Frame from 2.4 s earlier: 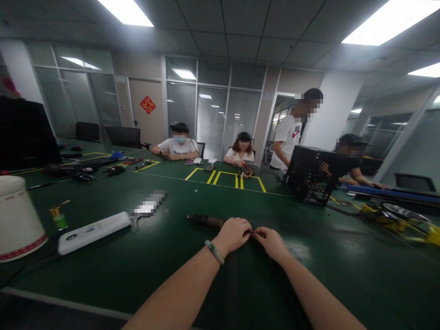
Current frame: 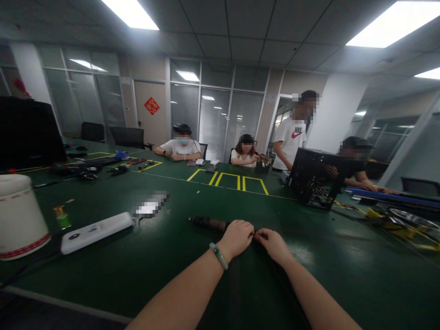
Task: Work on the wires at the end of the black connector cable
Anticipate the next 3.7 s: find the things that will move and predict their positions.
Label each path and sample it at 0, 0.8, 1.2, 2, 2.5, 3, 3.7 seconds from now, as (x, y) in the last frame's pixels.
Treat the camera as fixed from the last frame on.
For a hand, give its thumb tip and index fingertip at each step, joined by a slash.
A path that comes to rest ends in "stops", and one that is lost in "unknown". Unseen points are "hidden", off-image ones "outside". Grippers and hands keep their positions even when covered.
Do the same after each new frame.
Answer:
left hand: (253, 236)/(253, 236) (253, 236)/(253, 234) (253, 235)/(253, 236) (252, 235)/(253, 235) (252, 236)/(253, 234) (250, 236)/(252, 235) (245, 226)/(251, 223)
right hand: (257, 236)/(255, 239) (256, 237)/(255, 239) (256, 238)/(255, 238) (256, 238)/(255, 231) (257, 237)/(255, 231) (255, 235)/(251, 232) (252, 234)/(250, 231)

